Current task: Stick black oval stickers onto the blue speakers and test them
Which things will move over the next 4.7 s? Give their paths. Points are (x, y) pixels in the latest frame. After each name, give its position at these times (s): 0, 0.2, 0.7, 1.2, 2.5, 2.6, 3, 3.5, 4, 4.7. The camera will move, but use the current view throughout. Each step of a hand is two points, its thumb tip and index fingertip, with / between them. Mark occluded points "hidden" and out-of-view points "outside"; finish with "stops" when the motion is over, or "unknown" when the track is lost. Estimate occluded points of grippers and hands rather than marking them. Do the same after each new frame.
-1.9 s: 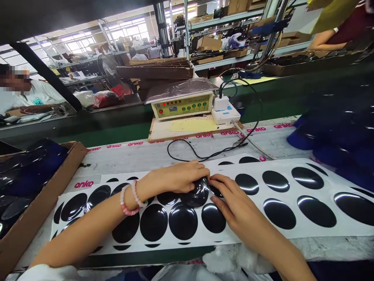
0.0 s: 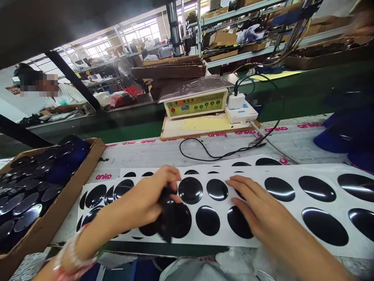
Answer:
bunch of black oval film pieces: (168, 215) (192, 194) (189, 193) hidden (158, 213) (176, 202) (176, 201) (116, 212) (156, 229) (147, 252)
white sheet of black oval stickers: (237, 207) (241, 207) (243, 207) (239, 208) (237, 211) (239, 210) (239, 210) (239, 211) (219, 210) (215, 210)
left hand: (162, 197)/(173, 194) (185, 183)/(205, 182) (177, 183)/(194, 186) unknown
right hand: (234, 197)/(222, 183) (211, 203)/(204, 189) (215, 203)/(206, 190) (207, 211)/(196, 199) (198, 208)/(187, 201) (195, 207)/(185, 200) (196, 208)/(186, 201) (197, 208)/(186, 199) (179, 216)/(169, 205) (180, 216)/(169, 207)

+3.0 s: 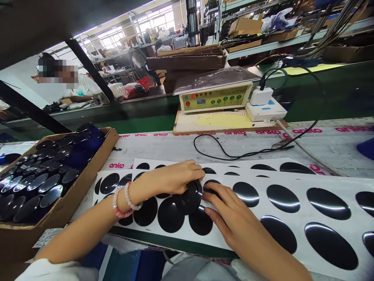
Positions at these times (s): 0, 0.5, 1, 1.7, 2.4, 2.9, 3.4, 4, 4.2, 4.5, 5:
bunch of black oval film pieces: (189, 197) (131, 202) (168, 223) (159, 244) (163, 192) (140, 196) (143, 225) (99, 236) (55, 234) (137, 192) (137, 193)
white sheet of black oval stickers: (259, 215) (258, 216) (235, 212) (230, 212) stops
left hand: (183, 180)/(195, 187) (137, 179)/(135, 176) (155, 208)/(179, 206) (158, 219)/(179, 219) (156, 179)/(176, 179) (138, 184)/(144, 188) (133, 211)/(157, 201) (91, 230)/(106, 226) (90, 212)/(77, 213) (128, 185)/(151, 175) (128, 183)/(152, 179)
right hand: (210, 208)/(200, 199) (212, 207)/(200, 196) (191, 213)/(181, 200) (193, 213)/(181, 203) (189, 211)/(180, 197) (190, 213)/(180, 200) (169, 220)/(161, 209) (171, 220)/(162, 208) (166, 220)/(159, 212) (155, 218)/(149, 209) (156, 218)/(149, 210)

